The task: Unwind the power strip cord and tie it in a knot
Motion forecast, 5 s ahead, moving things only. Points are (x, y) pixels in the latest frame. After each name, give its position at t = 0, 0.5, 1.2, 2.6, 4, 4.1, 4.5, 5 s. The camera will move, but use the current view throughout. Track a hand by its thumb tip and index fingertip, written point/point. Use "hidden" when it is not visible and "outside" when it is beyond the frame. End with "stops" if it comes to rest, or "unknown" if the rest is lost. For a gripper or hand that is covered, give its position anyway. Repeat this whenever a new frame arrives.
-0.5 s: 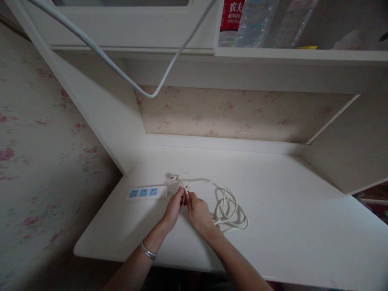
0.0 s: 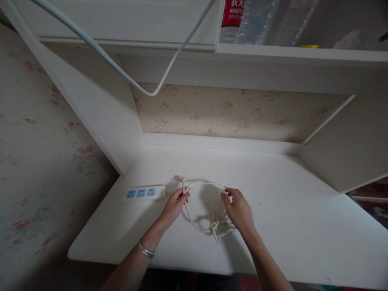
white power strip with cord: (145, 192) (146, 193) (145, 192) (134, 191) (149, 200) stops
left hand: (188, 194)/(191, 194) (189, 204)/(191, 206) (189, 203)/(190, 193) (183, 196)/(182, 205) (190, 196)/(192, 189) (188, 198)/(192, 190) (192, 195)/(195, 191) (196, 197)/(199, 199)
right hand: (222, 194)/(223, 193) (234, 194)/(231, 189) (188, 188)/(187, 195) unknown

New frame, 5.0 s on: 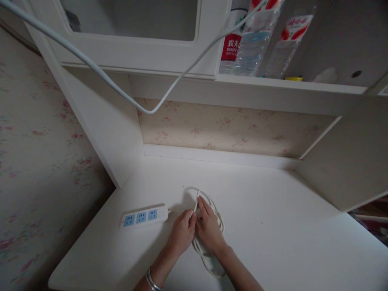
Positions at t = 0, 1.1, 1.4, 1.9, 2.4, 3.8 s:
left hand: (195, 214)/(198, 217) (194, 221)/(191, 229) (192, 210)/(195, 211) (193, 217)/(197, 216) (193, 217)/(194, 216) (193, 217)/(191, 208)
right hand: (198, 217)/(197, 199) (257, 201)/(256, 202) (238, 248)/(237, 255) (196, 210)/(197, 220) (195, 211)/(194, 214) (197, 209)/(190, 197)

